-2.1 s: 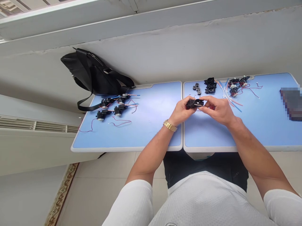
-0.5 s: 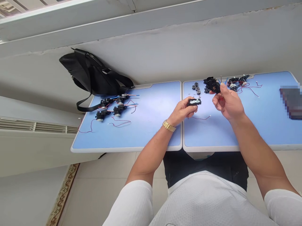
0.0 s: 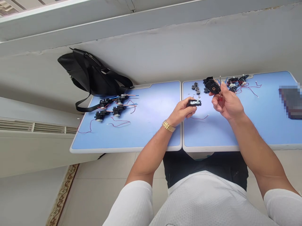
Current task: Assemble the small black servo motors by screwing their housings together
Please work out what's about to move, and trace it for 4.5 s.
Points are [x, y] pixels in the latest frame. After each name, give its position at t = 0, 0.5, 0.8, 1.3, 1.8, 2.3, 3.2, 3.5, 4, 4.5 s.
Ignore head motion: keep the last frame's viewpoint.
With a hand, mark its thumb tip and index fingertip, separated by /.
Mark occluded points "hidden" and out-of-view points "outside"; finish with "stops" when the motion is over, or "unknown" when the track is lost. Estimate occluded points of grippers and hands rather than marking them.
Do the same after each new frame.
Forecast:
black servo housing cover: [213, 87] [198, 101] [197, 101] [196, 102] [198, 103] [197, 103] hidden hidden hidden hidden
small clear-handled screwdriver: [221, 93] [214, 101] [210, 105] [209, 106] [209, 106] hidden hidden [214, 97] [205, 107] [203, 108]
left hand: [198, 109]/[194, 105] [195, 111]/[194, 107] [195, 110]/[195, 105] [196, 109]/[195, 105] [194, 103]/[195, 104] [193, 103]/[197, 103] [202, 110]/[200, 102] [201, 109]/[199, 101] [203, 112]/[200, 107] [203, 114]/[199, 110]
right hand: [220, 82]/[213, 97] [198, 104]/[199, 98] [198, 106]/[198, 100] [197, 108]/[195, 102] [198, 108]/[196, 101] [198, 106]/[201, 107] [201, 105]/[205, 108] [203, 99]/[205, 98] [201, 105]/[200, 109] [201, 106]/[200, 111]

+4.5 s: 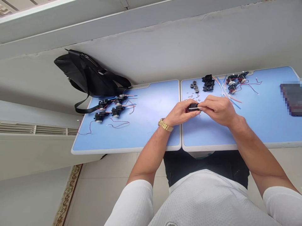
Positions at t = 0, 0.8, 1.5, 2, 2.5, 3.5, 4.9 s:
black servo motor with red wires: [193, 107] [178, 95] [175, 92] [173, 93] [170, 92] [171, 92] [190, 105]
small clear-handled screwdriver: [202, 107] [217, 77] [219, 89] [215, 95] [214, 96] [205, 101] [214, 95]
left hand: [202, 113]/[198, 109] [186, 97]/[182, 93] [180, 92]/[178, 91] [181, 92]/[177, 92] [178, 91]/[175, 90] [179, 91]/[176, 90] [198, 110]/[195, 104]
right hand: [200, 105]/[199, 110] [218, 76]/[216, 85] [215, 88]/[220, 89] [214, 93]/[216, 96] [213, 93]/[215, 97] [205, 103]/[204, 103] [213, 93]/[216, 94]

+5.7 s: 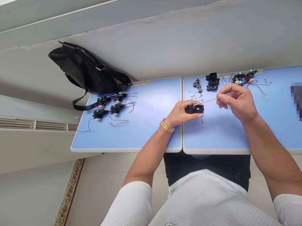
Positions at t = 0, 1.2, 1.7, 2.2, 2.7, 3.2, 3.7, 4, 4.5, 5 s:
small clear-handled screwdriver: [218, 98] [217, 98] [217, 99] [219, 98] [217, 100] [217, 100] [215, 103] [214, 106] stops
right hand: [215, 96]/[218, 98] [215, 97]/[218, 98] [213, 98]/[218, 100] [217, 97]/[221, 99] [215, 99]/[218, 102] [216, 99]/[218, 102] [217, 102]/[217, 106] [217, 104]/[215, 110] [217, 106]/[215, 111] [215, 107]/[212, 105]

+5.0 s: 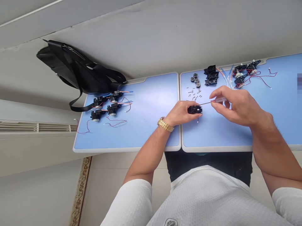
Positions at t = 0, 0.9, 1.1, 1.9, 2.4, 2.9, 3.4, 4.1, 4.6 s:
right hand: [214, 103]/[210, 102] [211, 101]/[216, 103] [213, 101]/[211, 99] [210, 101]/[219, 103] [210, 101]/[216, 103] [209, 101]/[215, 103] [211, 101]/[213, 102] [210, 100]/[216, 103] [210, 100]/[216, 103]

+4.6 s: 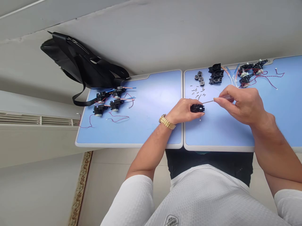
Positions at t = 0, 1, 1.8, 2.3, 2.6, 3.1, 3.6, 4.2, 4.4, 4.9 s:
black servo motor with red wires: [198, 108] [197, 107] [196, 106] [193, 99] [193, 98] [170, 83] [172, 83] stops
small clear-handled screwdriver: [215, 100] [215, 99] [216, 97] [227, 87] [226, 87] [216, 93] [213, 97] stops
left hand: [203, 114]/[203, 109] [203, 113]/[203, 109] [203, 111]/[202, 105] [203, 105]/[197, 99] [203, 104]/[200, 97] [178, 82]/[174, 84] [182, 82]/[177, 84] [184, 82]/[180, 83] stops
right hand: [214, 99]/[220, 102] [215, 99]/[219, 101] [216, 95]/[219, 99] [230, 84]/[231, 90] [229, 83]/[228, 91] [217, 94]/[215, 94] [214, 98]/[211, 99] stops

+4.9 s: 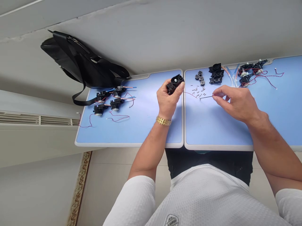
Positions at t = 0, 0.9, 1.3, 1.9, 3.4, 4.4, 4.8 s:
black servo motor with red wires: [175, 83] [191, 93] stops
small clear-handled screwdriver: [214, 96] [228, 88] [222, 93] [220, 93] stops
left hand: [187, 83]/[181, 84] [200, 98]/[196, 92] [200, 98]/[196, 93] [199, 98]/[196, 92] [200, 99]/[197, 93] stops
right hand: [216, 97]/[213, 98] [230, 87]/[227, 85] [222, 93]/[223, 91] [219, 95]/[220, 92] stops

